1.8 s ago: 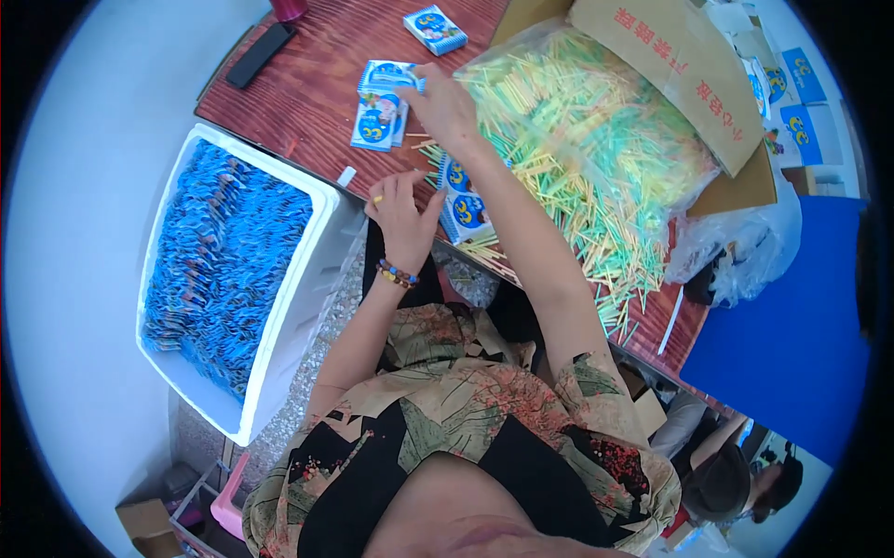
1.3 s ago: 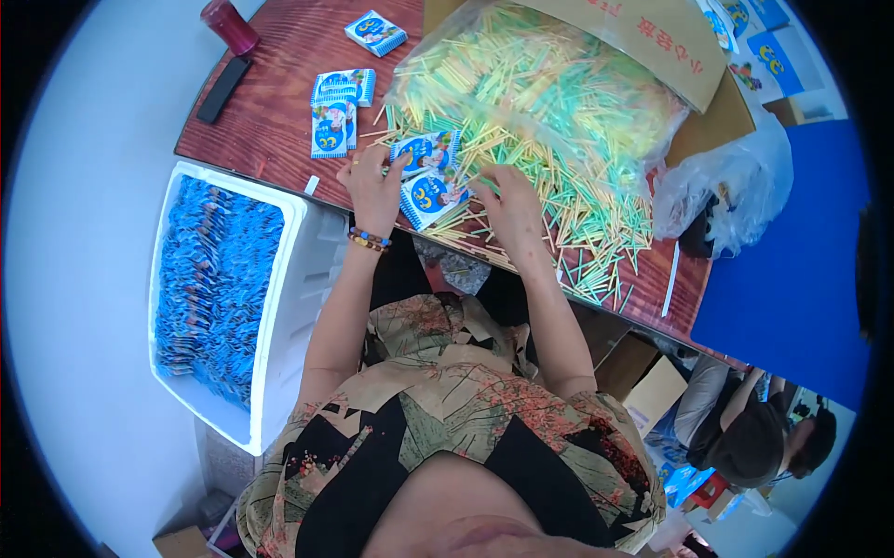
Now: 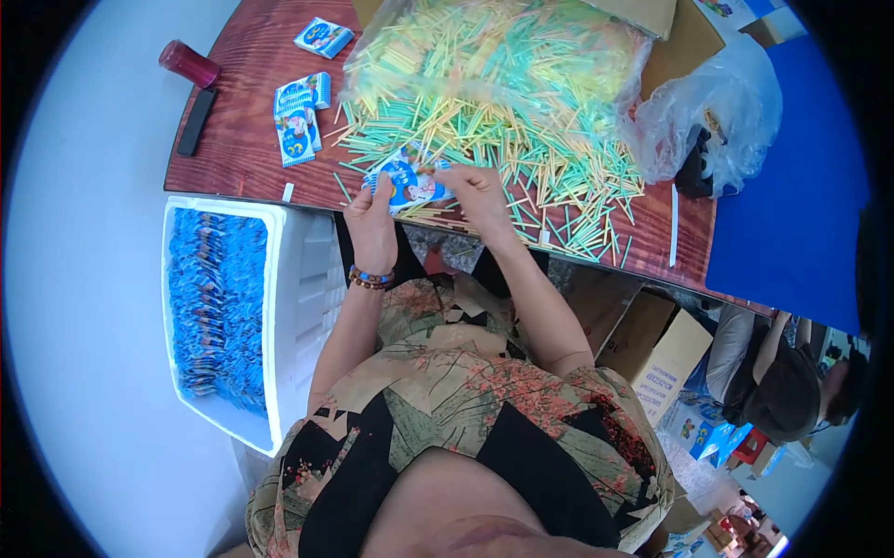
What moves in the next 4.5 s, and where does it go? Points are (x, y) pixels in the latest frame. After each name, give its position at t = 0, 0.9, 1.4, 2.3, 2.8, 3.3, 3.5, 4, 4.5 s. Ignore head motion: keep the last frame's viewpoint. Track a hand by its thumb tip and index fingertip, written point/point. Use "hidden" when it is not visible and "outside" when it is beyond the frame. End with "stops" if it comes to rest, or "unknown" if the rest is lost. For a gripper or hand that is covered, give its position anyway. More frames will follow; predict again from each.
blue candy packet: (409, 184) (401, 190) (403, 190) (404, 185) (405, 184) (424, 161) (431, 162) (424, 159) (423, 152)
bunch of colorful candy straws: hidden hidden hidden hidden (490, 101) (511, 110) (513, 113) (482, 126) hidden
left hand: (380, 179)/(393, 177) (363, 188)/(377, 189) (369, 186)/(384, 185) (375, 183)/(388, 177) (376, 181)/(389, 173) (396, 158)/(412, 161) (401, 156)/(420, 159) (403, 153)/(423, 148) (401, 147)/(420, 139)
right hand: (438, 178)/(431, 173) (500, 135)/(504, 127) (500, 129)/(498, 120) (502, 137)/(498, 121) (490, 120)/(488, 110) (512, 91)/(492, 96) (520, 99)/(502, 97) (471, 118)/(451, 107) (466, 116)/(461, 111)

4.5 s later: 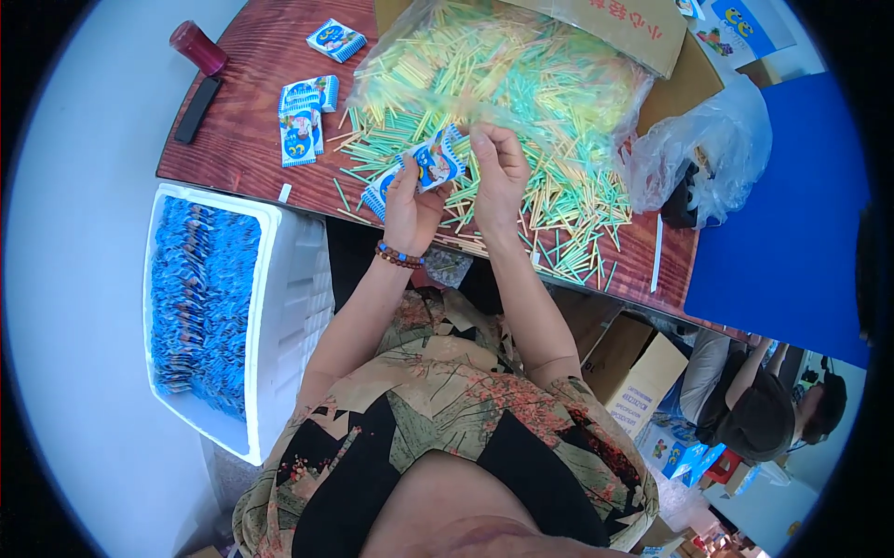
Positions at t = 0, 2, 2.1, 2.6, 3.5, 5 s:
blue candy packet: (427, 165) (297, 150) stops
blue candy packet: hidden (395, 191) (400, 192) (389, 185) (398, 199) (409, 208)
left hand: (406, 157)/(426, 152) (383, 189)/(363, 182) (393, 185)/(371, 183) (367, 173)/(366, 168) (379, 195)/(384, 188) (385, 198)/(398, 198)
right hand: (477, 134)/(473, 129) (417, 174)/(418, 168) (434, 188)/(438, 179) (432, 177)/(437, 158) (416, 197)/(418, 196) (533, 170)/(533, 159)

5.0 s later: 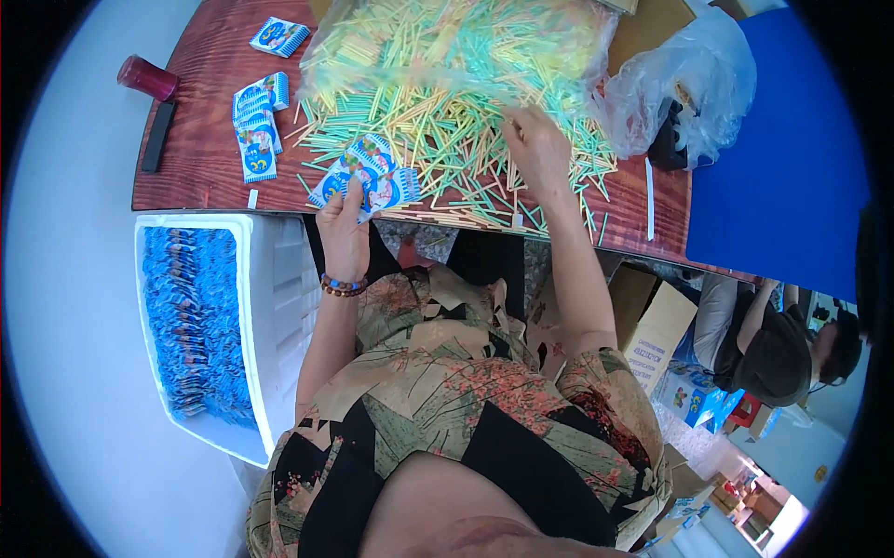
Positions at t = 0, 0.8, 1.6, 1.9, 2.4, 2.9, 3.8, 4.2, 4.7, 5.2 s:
blue candy packet: (379, 190) (380, 187) (376, 185) (377, 186) (383, 183) (395, 167) (380, 163) (372, 151) (344, 123) (258, 156)
bunch of colorful candy straws: hidden hidden hidden (534, 128) (501, 110) (478, 117) (431, 130) (383, 120) hidden hidden
left hand: (352, 184)/(366, 182) (352, 186)/(362, 181) (348, 184)/(358, 182) (349, 183)/(360, 181) (358, 182)/(367, 180) (365, 170)/(380, 169) (352, 158)/(365, 152) (352, 148)/(369, 135) (334, 141)/(342, 122) (266, 189)/(252, 184)
right hand: (505, 131)/(504, 119) (513, 115)/(514, 101) (516, 151)/(527, 150) (525, 141)/(530, 139) (485, 114)/(477, 112) (482, 102)/(453, 97) (414, 119)/(393, 101) (418, 103)/(394, 67) (364, 123)/(365, 109) (259, 145)/(269, 129)

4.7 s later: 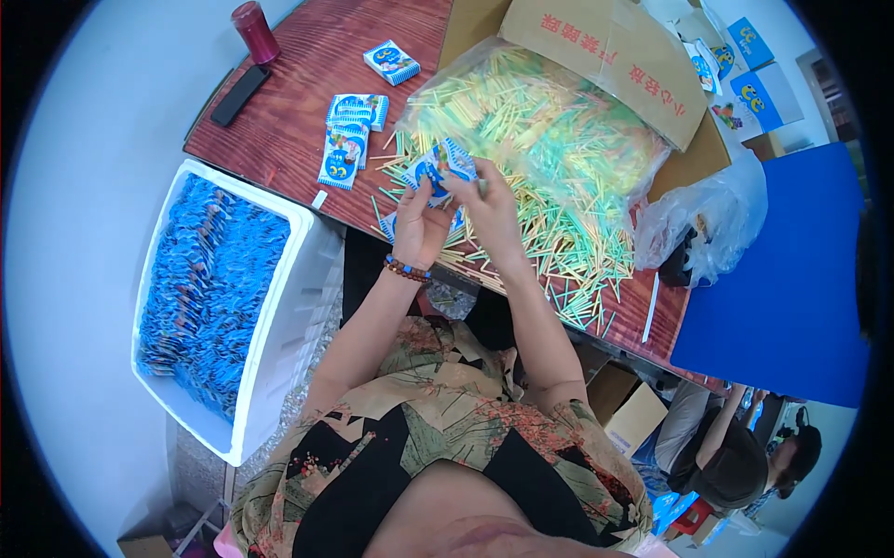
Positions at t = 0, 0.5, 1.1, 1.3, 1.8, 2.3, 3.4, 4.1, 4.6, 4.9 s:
blue candy packet: (441, 169) (341, 162) (344, 175) stops
blue candy packet: hidden hidden (413, 215) (413, 215) (440, 224) (439, 232) (449, 232) stops
left hand: (421, 180)/(431, 166) (336, 195)/(321, 185) (405, 220)/(385, 214) (399, 214)/(385, 216) (430, 218)/(430, 210) (425, 222)/(430, 217) (423, 219)/(435, 229) stops
right hand: (460, 177)/(461, 165) (344, 152)/(354, 142) (485, 209)/(495, 201) (503, 230)/(514, 214) (460, 219)/(458, 216) (459, 230)/(457, 231) (511, 244)/(506, 235) (578, 226)/(588, 217) stops

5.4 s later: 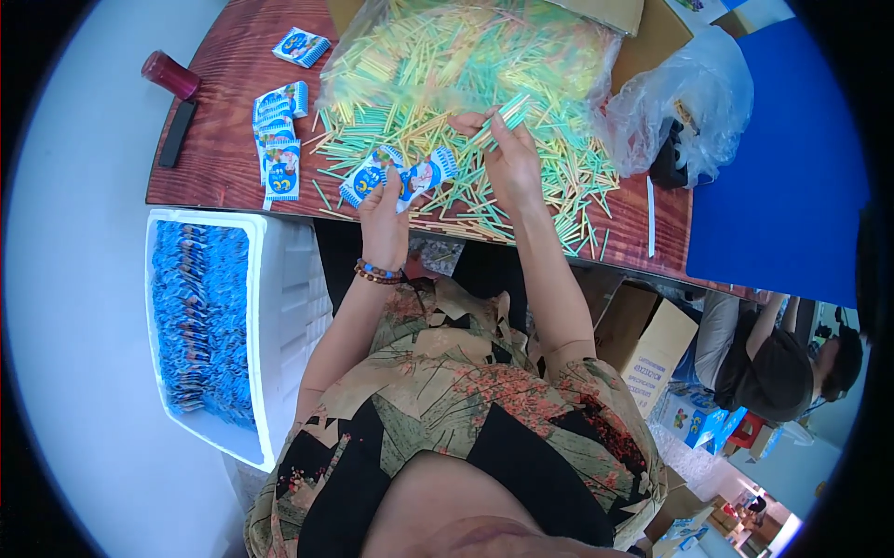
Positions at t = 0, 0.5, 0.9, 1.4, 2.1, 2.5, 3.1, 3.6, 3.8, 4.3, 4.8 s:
blue candy packet: (422, 176) (416, 173) (406, 170) (388, 160) (321, 153) (280, 169) stops
blue candy packet: hidden hidden hidden hidden hidden hidden (368, 174) (368, 174) (369, 163) (378, 177) (383, 188)
bunch of colorful candy straws: (500, 121) (481, 132) (450, 137) hidden hidden hidden hidden hidden hidden hidden hidden
left hand: (388, 173)/(407, 175) (387, 170)/(403, 166) (378, 168)/(389, 158) (364, 162)/(384, 143) (318, 167)/(318, 152) (290, 193)/(263, 190) (371, 180)/(346, 177) (347, 167)/(342, 160) (345, 171)/(346, 162) (365, 176)/(366, 166) (363, 181)/(367, 172)
right hand: (497, 116)/(480, 115) (467, 130)/(454, 124) (448, 134)/(430, 114) (448, 120)/(424, 96) (332, 151)/(327, 147) (282, 160)/(293, 147) (470, 164)/(475, 152) (412, 158)/(415, 149) (398, 146)/(401, 138) (400, 172)/(401, 172) (404, 180)/(406, 181)

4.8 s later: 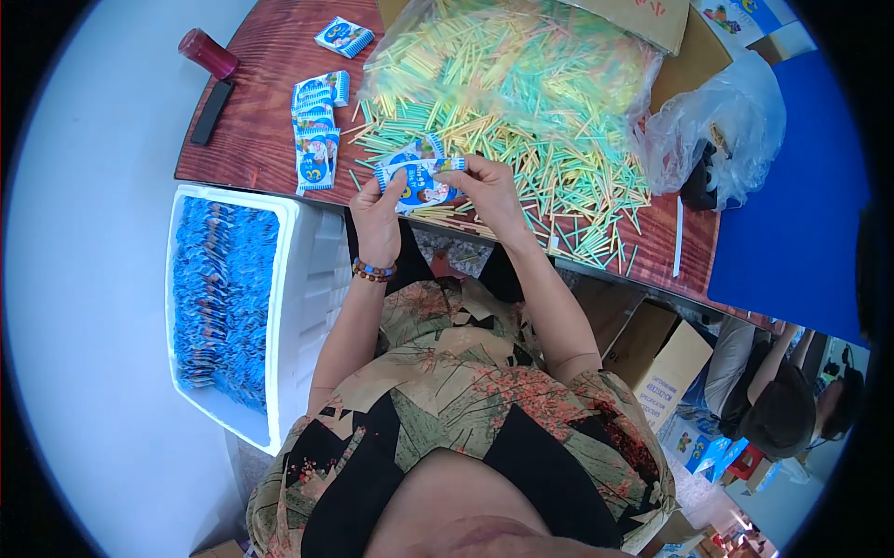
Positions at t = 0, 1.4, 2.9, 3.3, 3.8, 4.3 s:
blue candy packet: (422, 184) (409, 179) (413, 177) (418, 177) (450, 169) (437, 170)
bunch of colorful candy straws: hidden hidden hidden (585, 145) (532, 129) (494, 132)
left hand: (402, 175)/(406, 167) (381, 180)/(396, 181) (385, 178)/(396, 177) (389, 177)/(401, 175) (416, 170)/(429, 172) (406, 163)/(421, 160)
right hand: (443, 178)/(444, 179) (590, 174)/(590, 162) (575, 176)/(575, 161) (569, 145)/(562, 137) (528, 117)/(504, 121) (474, 129)/(451, 113)

